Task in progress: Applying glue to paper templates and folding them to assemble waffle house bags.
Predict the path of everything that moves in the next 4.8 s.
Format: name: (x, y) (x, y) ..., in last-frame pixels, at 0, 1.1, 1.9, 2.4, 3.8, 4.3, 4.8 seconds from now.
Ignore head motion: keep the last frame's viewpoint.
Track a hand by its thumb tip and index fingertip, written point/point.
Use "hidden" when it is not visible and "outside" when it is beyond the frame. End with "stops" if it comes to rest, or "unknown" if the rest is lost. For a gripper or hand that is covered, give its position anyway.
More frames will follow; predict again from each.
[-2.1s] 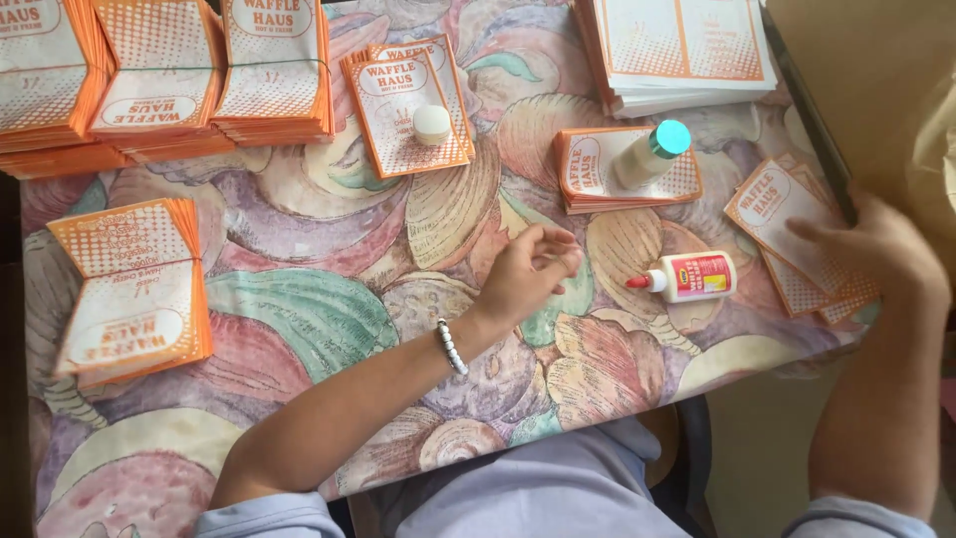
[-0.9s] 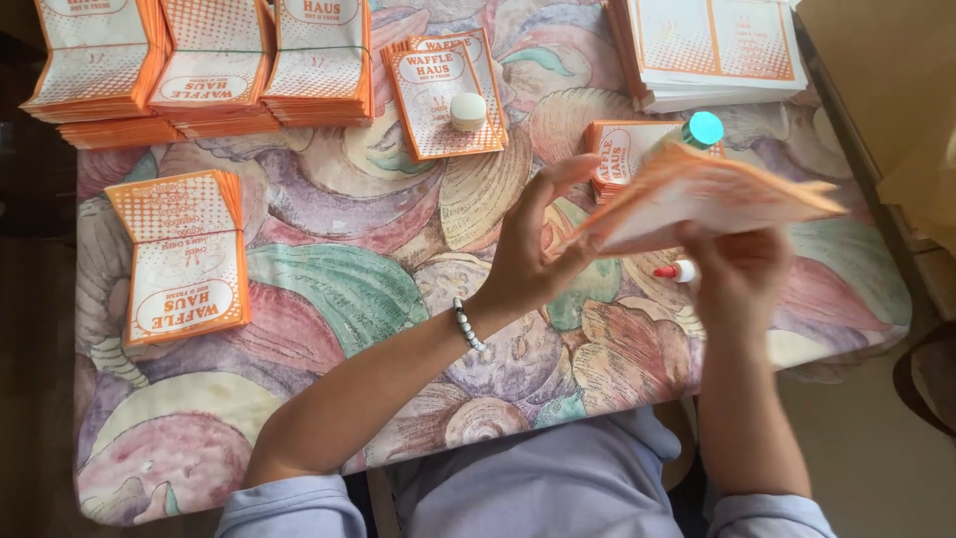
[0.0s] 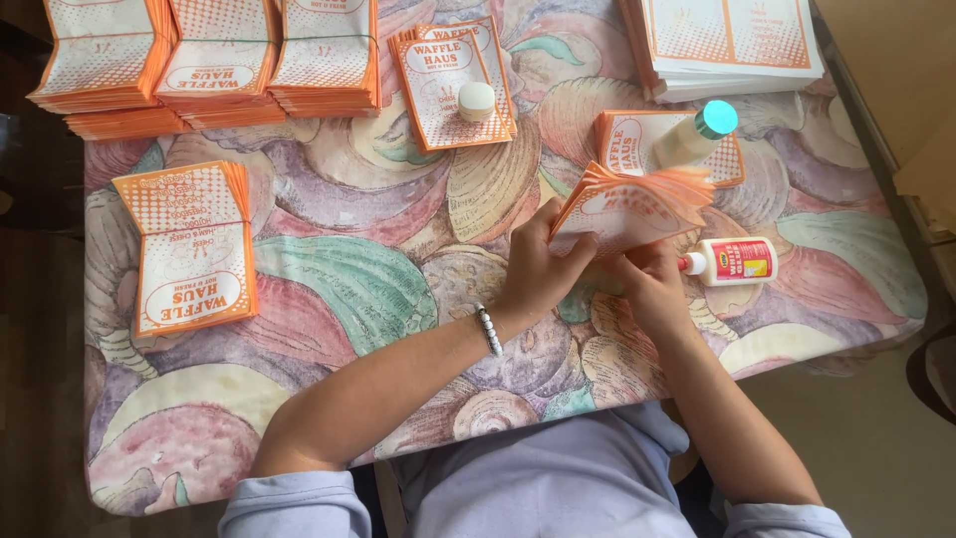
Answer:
bunch of orange and white waffle bags: (627, 209) (615, 245) (832, 185) (848, 184) (680, 147) (673, 152) (673, 152)
left hand: (588, 240)/(581, 235) (586, 204)/(585, 197) (673, 161)/(657, 105) (684, 179)/(673, 140) (709, 165)/(682, 132) (696, 185)/(676, 140) (443, 147)/(463, 111)
right hand: (597, 261)/(609, 215) (686, 249)/(670, 235) (892, 220)/(898, 221) (905, 224)/(907, 236) (731, 144)/(735, 145) (748, 129)/(762, 118) (499, 161)/(496, 116)

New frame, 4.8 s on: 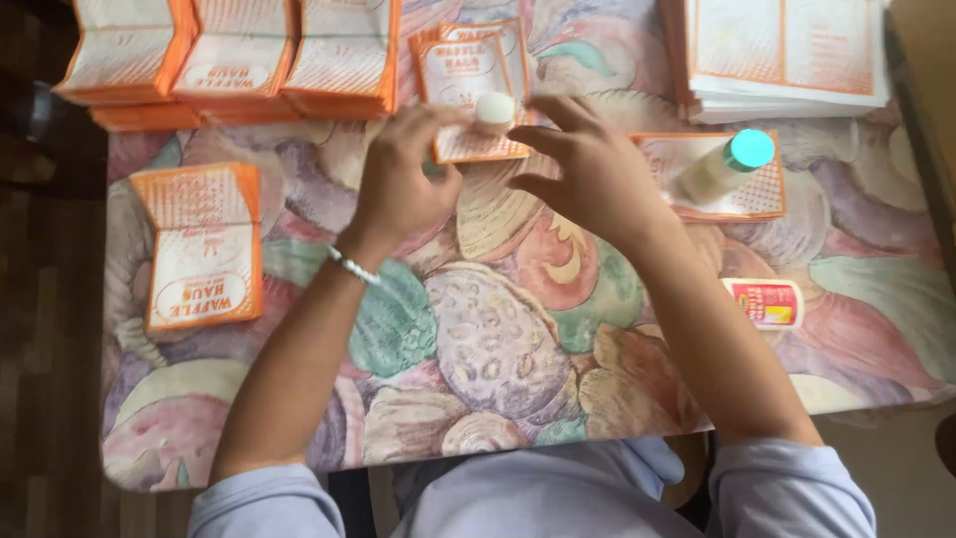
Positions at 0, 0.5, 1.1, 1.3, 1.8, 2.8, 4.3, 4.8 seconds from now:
small round white jar: (494, 112) (494, 101) (487, 104) (486, 103) (488, 102) (546, 98) hidden hidden
bunch of folded waffle bag templates: (471, 94) (465, 84) (465, 86) (466, 85) (465, 85) (473, 74) (554, 185) (556, 184)
left hand: (454, 158)/(476, 124) (448, 161)/(429, 128) (451, 160)/(446, 131) (453, 161)/(446, 132) (446, 150)/(445, 133) (451, 112)/(457, 112) (511, 209)/(493, 184) (497, 202)/(490, 188)
right hand: (511, 179)/(511, 131) (487, 126)/(486, 123) (472, 144)/(479, 135) (472, 140)/(479, 133) (476, 135)/(480, 131) (532, 87)/(521, 79) (561, 197)/(581, 166) (559, 176)/(581, 162)

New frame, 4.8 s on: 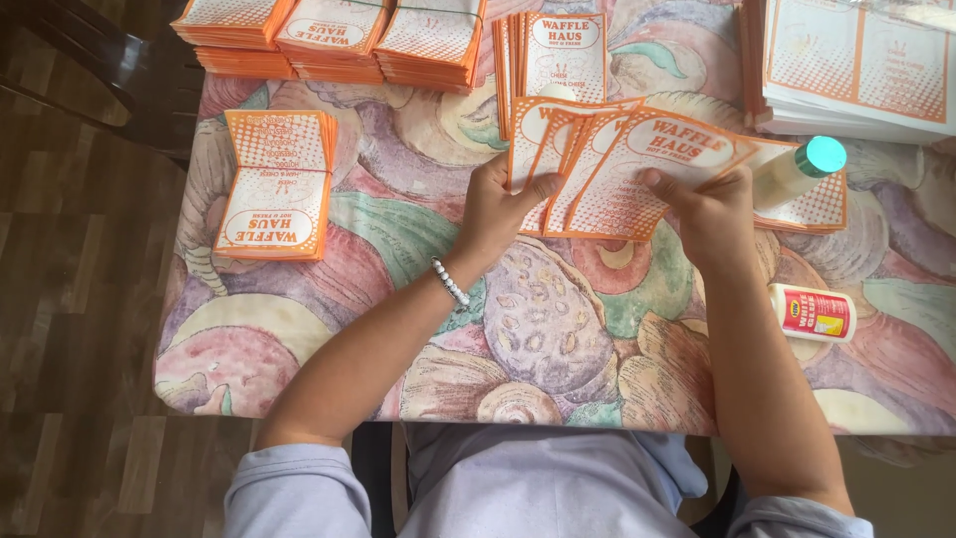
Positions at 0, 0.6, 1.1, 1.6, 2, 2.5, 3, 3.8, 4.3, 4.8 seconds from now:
small round white jar: hidden (550, 99) (573, 70) (608, 59) (564, 72) (562, 81) stops
bunch of folded waffle bag templates: (620, 170) (624, 219) (609, 222) (609, 222) (609, 222) (613, 217) (636, 232) (667, 196) (662, 179) (618, 176)
orange and white waffle bag template: (532, 152) (413, 79) (492, 40) (546, 73) (541, 69) (546, 80) stops
orange and white waffle bag template: (657, 173) (639, 213) (624, 216) (624, 216) (624, 216) (624, 216) (644, 224) (670, 191) (694, 174) (654, 235)
left hand: (565, 176)/(557, 164) (414, 85)/(411, 95) (492, 41)/outside (530, 86)/(530, 33) (521, 102)/(524, 32) (580, 193)/(558, 130) (635, 202)/(636, 179) (632, 201)/(627, 197) (610, 186)/(609, 191) (582, 173)/(579, 175)
right hand: (627, 160)/(649, 149) (637, 191)/(675, 146) (571, 69)/(585, 46) (595, 57)/(616, 50) (552, 82)/(570, 52) (645, 259)/(664, 209) (644, 240)/(701, 193) (654, 217)/(679, 216) (683, 206)/(692, 207) (666, 258)/(690, 209)

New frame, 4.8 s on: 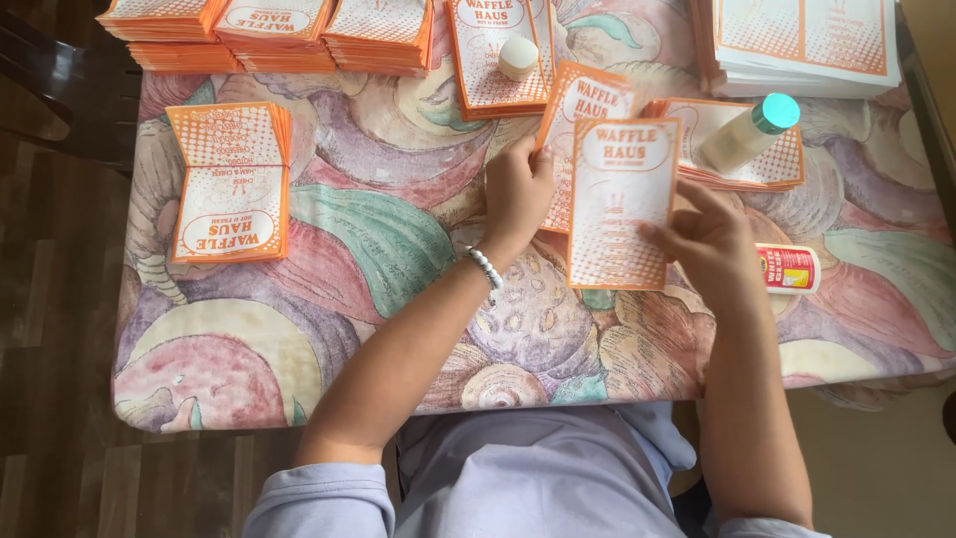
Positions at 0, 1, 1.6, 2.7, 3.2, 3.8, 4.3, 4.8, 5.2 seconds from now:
white glue bottle with red nozzle: (780, 269) (780, 269) (780, 269) (780, 269) (896, 253) (691, 284) (623, 320) (648, 316) (662, 311)
bunch of folded waffle bag templates: (580, 146) (588, 164) (578, 135) stops
orange and white waffle bag template: (621, 205) (645, 203) (656, 194) (583, 223) (581, 225) (588, 228) stops
left hand: (545, 149)/(543, 152) (582, 235)/(562, 198) (591, 241)/(566, 171) (529, 238)/(589, 229) (534, 239)/(596, 242) (569, 266)/(608, 243) (546, 316)/(593, 275) stops
right hand: (634, 225)/(654, 176) (682, 215)/(692, 183) (689, 207)/(688, 202) (760, 297)/(742, 224) (860, 263)/(876, 247) (660, 276)/(682, 267) (579, 322)/(608, 301) (606, 306)/(631, 301) (619, 296)/(647, 302)

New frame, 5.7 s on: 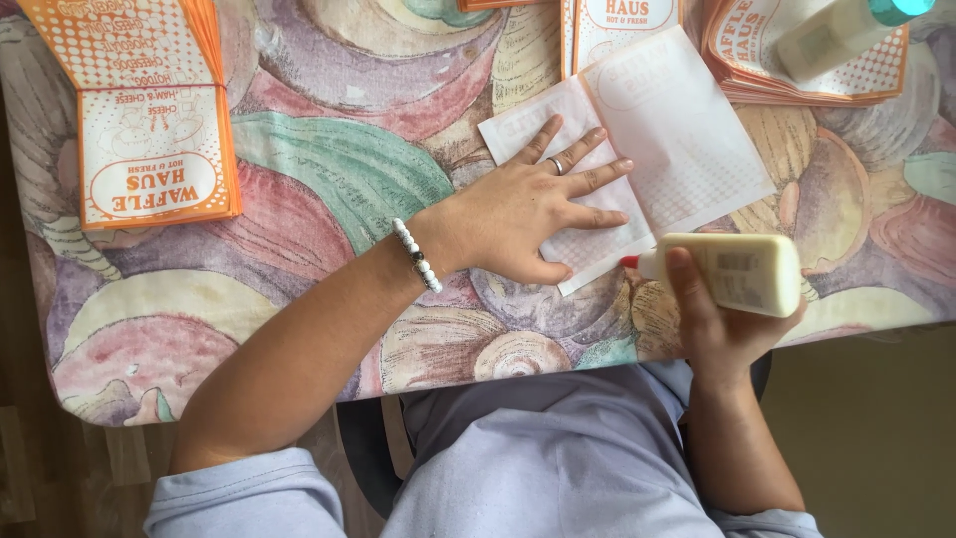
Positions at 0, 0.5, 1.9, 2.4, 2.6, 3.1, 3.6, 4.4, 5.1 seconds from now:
white glue bottle with red nozzle: (723, 271) (724, 269) (761, 258) (878, 256) (914, 262) (732, 326) (702, 334) (750, 325) (715, 339)
orange and white waffle bag template: (624, 160) (623, 158) (622, 157) (597, 196) (596, 199) (627, 194) (618, 195) stops
left hand: (568, 275)/(625, 220) (566, 275)/(624, 220) (567, 275)/(626, 218) (586, 264)/(623, 235) (609, 285)/(660, 239) (610, 297)/(644, 251) (589, 317)/(630, 261) stops
right hand: (670, 249)/(758, 216) (674, 250)/(727, 233) (712, 231)/(784, 212) (857, 232)/(892, 236) (904, 237)/(921, 242) (688, 303)/(715, 298) (653, 313)/(675, 316) (701, 299)/(734, 303) (677, 307)/(701, 315)

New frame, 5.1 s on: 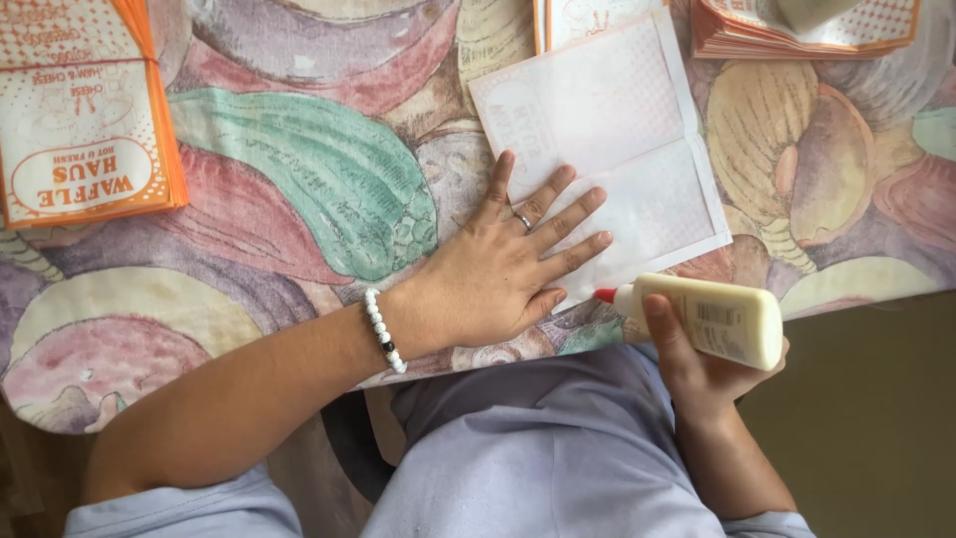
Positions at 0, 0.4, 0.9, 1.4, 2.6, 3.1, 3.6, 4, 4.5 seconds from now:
white glue bottle with red nozzle: (705, 317) (727, 300) (787, 287) (848, 266) (911, 220) (953, 230) stops
orange and white waffle bag template: (599, 164) (602, 163) (601, 164) (600, 162) (605, 168) (608, 177) (624, 234) (638, 268) (733, 183)
left hand: (570, 298)/(615, 236) (567, 297)/(615, 236) (566, 296)/(614, 237) (566, 295)/(614, 236) (552, 263)/(598, 246) (563, 269)/(586, 268) (558, 344)/(554, 327) (661, 132)/(629, 156) (668, 181)/(679, 166)
right hand: (665, 284)/(691, 292) (696, 270)/(727, 274) (742, 254)/(766, 271) (797, 230)/(823, 253) (887, 206)/outside (651, 165)/(684, 105) (669, 194)/(700, 133) (720, 174)/(692, 237) outside

